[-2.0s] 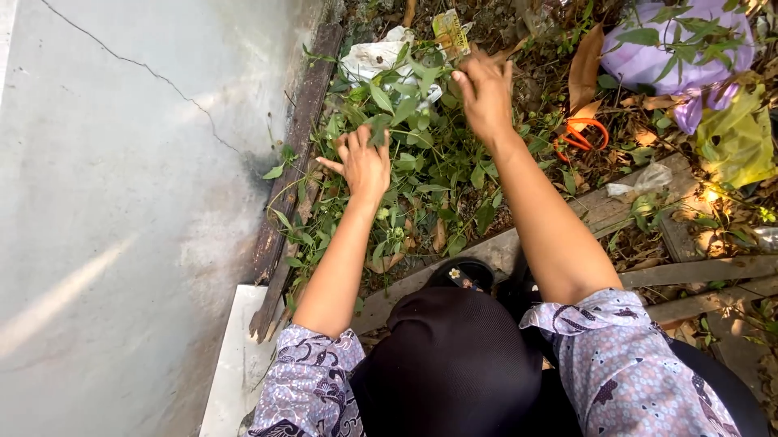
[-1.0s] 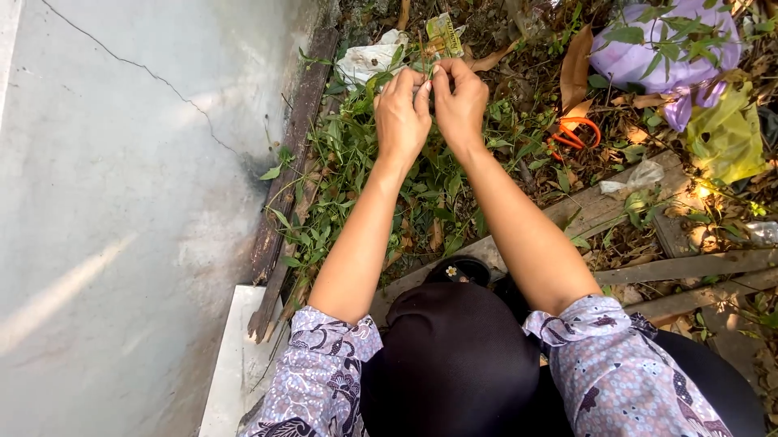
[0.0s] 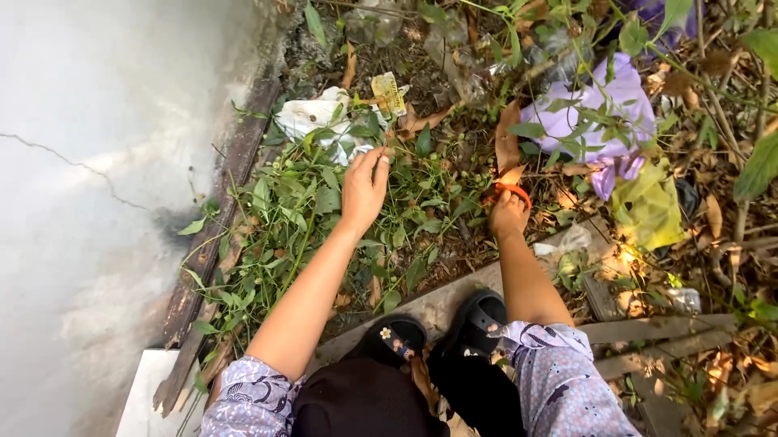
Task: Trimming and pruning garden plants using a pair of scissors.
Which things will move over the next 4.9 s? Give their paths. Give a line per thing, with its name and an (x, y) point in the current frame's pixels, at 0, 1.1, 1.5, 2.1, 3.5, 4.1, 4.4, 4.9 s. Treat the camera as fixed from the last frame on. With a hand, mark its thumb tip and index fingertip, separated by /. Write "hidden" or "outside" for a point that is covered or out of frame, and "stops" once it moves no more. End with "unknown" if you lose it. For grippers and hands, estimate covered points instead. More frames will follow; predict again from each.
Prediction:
orange-handled scissors: (503, 192) (430, 297) (387, 291) (363, 280) (339, 243) (332, 236) (347, 260) (326, 266)
bunch of leafy green stems: (298, 194) (298, 194) (298, 194) (298, 194) (315, 164) (308, 162) (301, 179) (288, 173)
left hand: (384, 158)/(384, 149) (363, 172)/(364, 163) (358, 176)/(357, 168) (366, 202)/(364, 194) (341, 188)/(339, 179) (344, 197)/(331, 157) (335, 228)/(306, 192) (292, 199)/(290, 199)
right hand: (499, 205)/(505, 192) (444, 202)/(440, 184) (397, 220)/(407, 234) (373, 210)/(384, 233) (359, 219)/(349, 241) (354, 208)/(351, 239) (358, 236)/(357, 264) (331, 246)/(341, 258)

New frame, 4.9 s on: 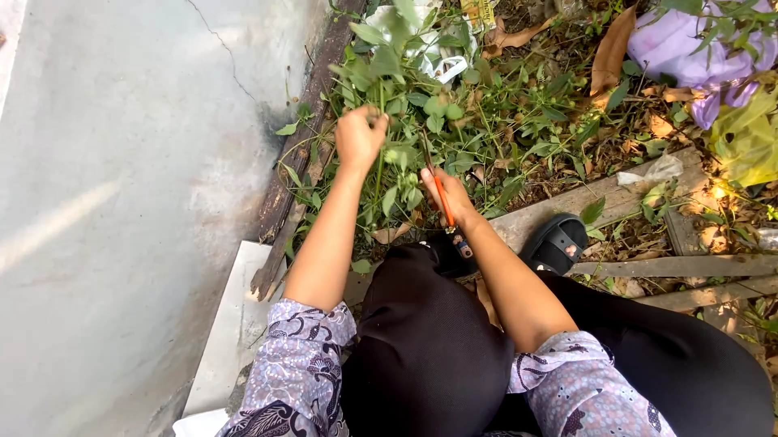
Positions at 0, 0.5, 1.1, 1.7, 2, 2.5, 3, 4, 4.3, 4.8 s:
orange-handled scissors: (435, 180) (460, 179) (441, 178) (444, 166) (482, 166) (468, 198) (444, 169) stops
bunch of leafy green stems: (383, 91) (373, 74) (394, 89) (396, 92) (406, 91) (397, 98) (380, 108) (400, 119) stops
left hand: (386, 118)/(383, 119) (363, 126)/(345, 97) (407, 153)/(405, 153) (404, 154)/(409, 150) (405, 157)/(435, 137) (408, 163)/(403, 152) (391, 158)/(386, 143) (416, 148)/(417, 139) (425, 140)/(423, 141) (425, 140)/(424, 143)
right hand: (423, 170)/(425, 186) (453, 165)/(447, 187) (432, 161)/(432, 196) (437, 150)/(436, 182) (473, 153)/(472, 170) (461, 181)/(469, 193) (434, 158)/(441, 186) (434, 150)/(430, 186) (443, 144)/(427, 182) (441, 144)/(436, 182)

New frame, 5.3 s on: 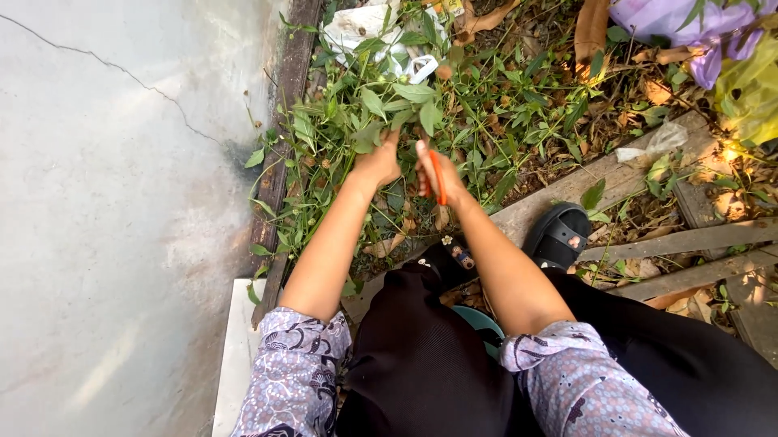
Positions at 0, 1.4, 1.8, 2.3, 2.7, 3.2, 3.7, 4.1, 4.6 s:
orange-handled scissors: (432, 158) (432, 187) (466, 185) (439, 190) (402, 177) (424, 167) (427, 157) (425, 164) (422, 154)
bunch of leafy green stems: (367, 118) (363, 145) (355, 125) (287, 118) (277, 119) (288, 145) (288, 145) (288, 145) (265, 140)
left hand: (384, 163)/(394, 123) (394, 212)/(394, 172) (354, 186)/(390, 148) (356, 174)/(313, 104) (342, 167)/(334, 113) (355, 207)/(333, 156) (395, 198)/(399, 192) (379, 208)/(383, 209) (318, 124)/(335, 126)
right hand: (418, 139)/(418, 171) (417, 173)/(435, 209) (453, 171)/(465, 205) (424, 177)/(448, 209) (393, 166)/(406, 198) (403, 162)/(431, 187) (406, 155)/(433, 178) (404, 164)/(433, 186) (402, 149)/(425, 176)

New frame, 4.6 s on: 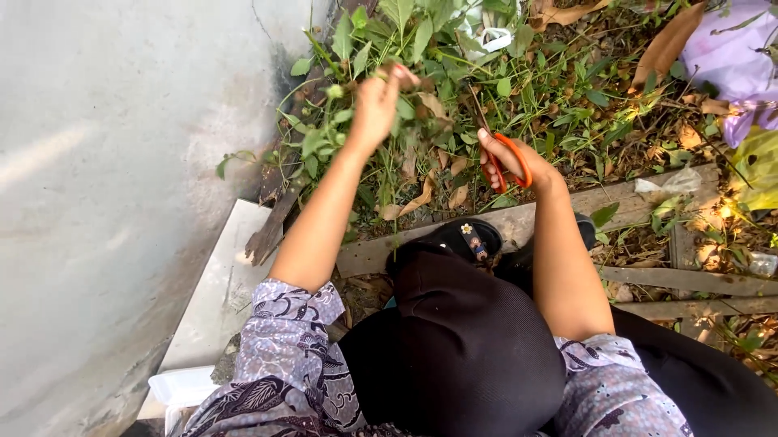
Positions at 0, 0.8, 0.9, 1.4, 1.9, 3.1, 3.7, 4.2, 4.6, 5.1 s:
orange-handled scissors: (495, 141) (483, 143) (484, 138) (584, 154) (542, 162) (515, 129) (527, 141) (507, 145) (500, 130) (493, 136)
bunch of leafy green stems: (371, 67) (413, 47) (417, 61) (415, 101) stops
leafy sprig with brown seed heads: hidden (571, 100) (571, 100) (606, 110) (599, 123) (615, 47) (584, 92) (559, 82) (559, 82) (525, 81)
left hand: (404, 75)/(417, 83) (401, 58)/(364, 12) (401, 80)/(378, 29) (486, 143)/(492, 116) (505, 152)/(493, 126) (469, 61)/(492, 58) (447, 120)/(447, 118) (464, 116)/(461, 98) (466, 100)/(433, 70) (491, 75)/(486, 64)
right hand: (480, 129)/(486, 164) (467, 134)/(477, 164) (464, 134)/(478, 163) (586, 131)/(589, 147) (532, 152)/(546, 152) (509, 95)/(517, 108) (522, 126)/(532, 148) (501, 130)/(493, 171) (489, 122)/(499, 153) (474, 131)/(509, 160)

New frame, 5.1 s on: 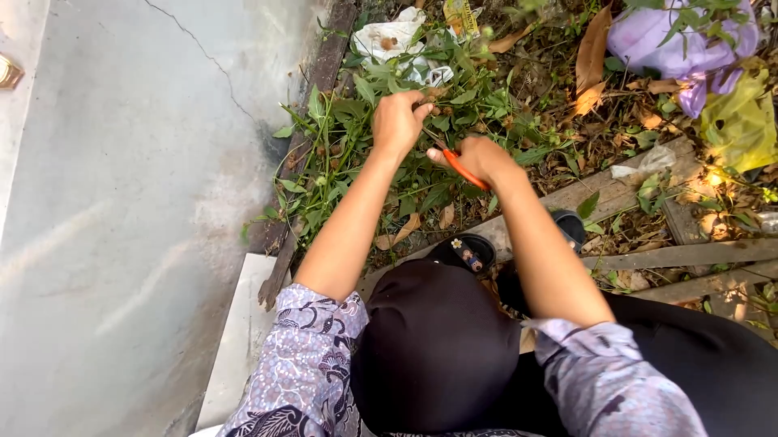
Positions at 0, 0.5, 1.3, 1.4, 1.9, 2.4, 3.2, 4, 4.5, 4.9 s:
orange-handled scissors: (446, 154) (491, 144) (468, 148) (472, 142) (453, 139) (452, 147) (455, 152) (460, 146) (454, 149) (451, 149)
leafy sprig with brown seed heads: (456, 103) (438, 109) (451, 90) (449, 104) (409, 98) (379, 95) (384, 111) (406, 121) (413, 101) (409, 98)
left hand: (429, 105)/(423, 98) (416, 87)/(417, 80) (425, 122)/(415, 110) (422, 124)/(413, 113) (396, 122)/(383, 114) (391, 129)/(393, 125) (397, 131)/(399, 122) (410, 136)/(414, 127) (420, 133)/(417, 124) (412, 124)/(411, 121)
right hand: (427, 153)/(469, 172) (464, 149)/(513, 168) (444, 144)/(484, 170) (447, 145)/(488, 165) (435, 152)/(486, 153) (430, 150)/(477, 164) (429, 152)/(475, 175) (438, 149)/(474, 173) (429, 150)/(478, 173) (430, 149)/(476, 172)

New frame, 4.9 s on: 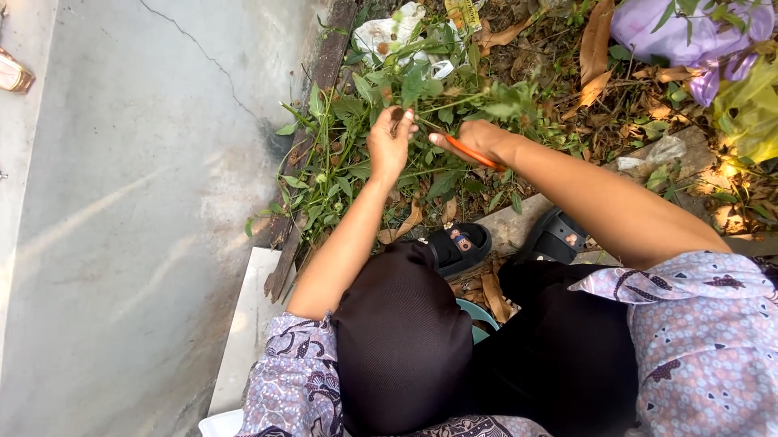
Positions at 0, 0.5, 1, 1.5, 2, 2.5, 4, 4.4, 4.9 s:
orange-handled scissors: (451, 140) (475, 130) (446, 135) (444, 136) (465, 131) (458, 126) (450, 121) (463, 104) (458, 117)
leafy sprig with brown seed heads: (407, 89) (389, 85) (399, 89) (397, 88) (392, 85) (386, 89) (367, 85) (362, 108) (369, 114)
left hand: (411, 115)/(411, 113) (398, 111)/(396, 105) (400, 105)/(392, 100) (398, 108)/(393, 104) (393, 100)/(388, 103) (402, 105)/(395, 108) (396, 99)/(391, 93) (396, 103)/(394, 96) (407, 105)/(401, 97)
right hand: (429, 140)/(477, 164) (450, 125)/(489, 157) (423, 136)/(476, 163) (422, 136)/(471, 156) (449, 147)/(494, 132) (443, 149)/(479, 128) (427, 122)/(477, 143) (440, 106)/(475, 122) (435, 129)/(489, 130)

